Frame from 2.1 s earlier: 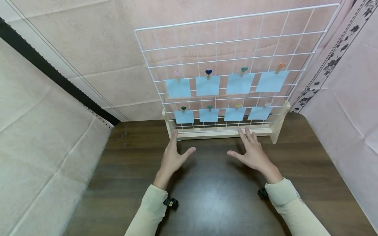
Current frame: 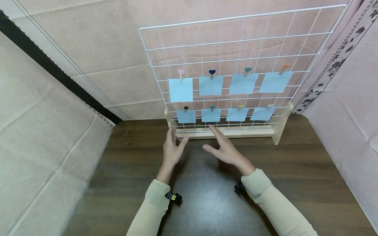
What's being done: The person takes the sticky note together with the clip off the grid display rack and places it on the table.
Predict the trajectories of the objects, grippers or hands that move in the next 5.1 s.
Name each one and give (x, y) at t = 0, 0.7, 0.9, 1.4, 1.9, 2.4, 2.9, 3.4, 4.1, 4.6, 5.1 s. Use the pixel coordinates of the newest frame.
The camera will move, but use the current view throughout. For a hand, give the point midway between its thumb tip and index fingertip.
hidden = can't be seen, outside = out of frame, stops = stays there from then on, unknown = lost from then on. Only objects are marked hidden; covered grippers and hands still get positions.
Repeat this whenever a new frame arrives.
left hand: (178, 131) (179, 125) (178, 125) (178, 122) (178, 119) (177, 117) (177, 116) (179, 117) (180, 121) stops
right hand: (205, 134) (198, 126) (196, 124) (192, 119) (190, 115) (186, 112) (184, 110) stops

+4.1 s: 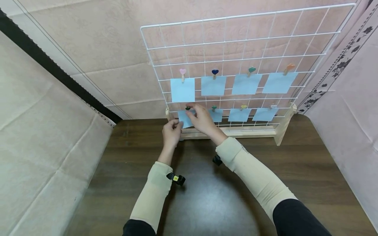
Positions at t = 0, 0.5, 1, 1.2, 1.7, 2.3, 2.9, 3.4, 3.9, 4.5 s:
wooden clip with dark heart: (188, 109) (189, 108) (189, 109) (189, 108) (190, 108) (191, 108) (193, 108) (193, 107) stops
right hand: (184, 107) (184, 107) (184, 108) (184, 108) (185, 106) (185, 106) (188, 106) (188, 107) (190, 106) (192, 107)

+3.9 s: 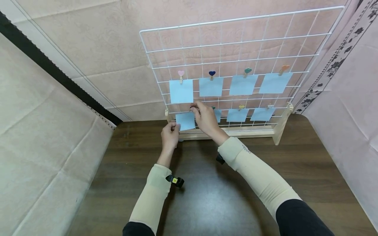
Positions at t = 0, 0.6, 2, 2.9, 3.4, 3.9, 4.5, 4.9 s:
light blue sticky note: (185, 121) (185, 122) (186, 128) (184, 131) (183, 132) stops
wooden clip with dark heart: (193, 108) (195, 109) (205, 113) (211, 115) (214, 117) (216, 118) (219, 120) (221, 121)
left hand: (178, 125) (177, 126) (178, 132) (177, 135) (176, 137) stops
right hand: (189, 107) (191, 108) (201, 111) (207, 112) (210, 114) (212, 115) (216, 117) (219, 118)

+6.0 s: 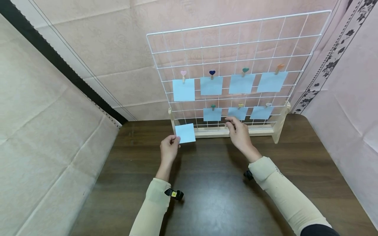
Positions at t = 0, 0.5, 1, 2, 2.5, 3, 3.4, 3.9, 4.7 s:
light blue sticky note: (185, 134) (184, 134) (183, 136) (183, 140) (182, 143) (183, 145) (184, 148) (183, 149) (182, 152)
wooden clip with dark heart: (227, 123) (228, 125) (232, 126) (238, 131) (240, 133) (241, 135) (244, 137) (247, 140) (251, 145)
left hand: (178, 138) (176, 138) (176, 140) (176, 143) (175, 146) (176, 148) (176, 151) (176, 152) (175, 154)
right hand: (225, 120) (227, 122) (230, 123) (237, 128) (239, 129) (240, 131) (242, 133) (245, 136) (250, 139)

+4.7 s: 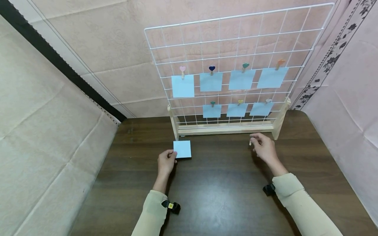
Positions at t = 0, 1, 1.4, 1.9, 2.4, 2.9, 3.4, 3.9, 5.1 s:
wooden clip with dark heart: (250, 142) (253, 146) (254, 148) (255, 150) (256, 151) stops
right hand: (250, 136) (252, 141) (252, 143) (253, 145) (254, 146) (254, 148) (254, 148) (255, 148) (255, 145)

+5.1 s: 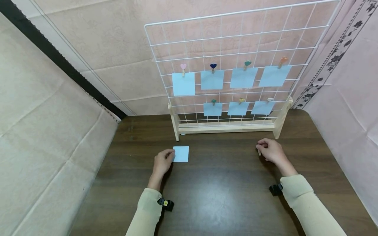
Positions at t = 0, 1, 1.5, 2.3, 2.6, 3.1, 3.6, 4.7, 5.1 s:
left hand: (173, 152) (176, 147) (179, 144) (183, 137) (185, 135) (190, 130) (194, 126) (199, 117) (200, 114)
right hand: (256, 144) (249, 138) (239, 134) (230, 126) (228, 122) (226, 116) (223, 112) (216, 103) (215, 101)

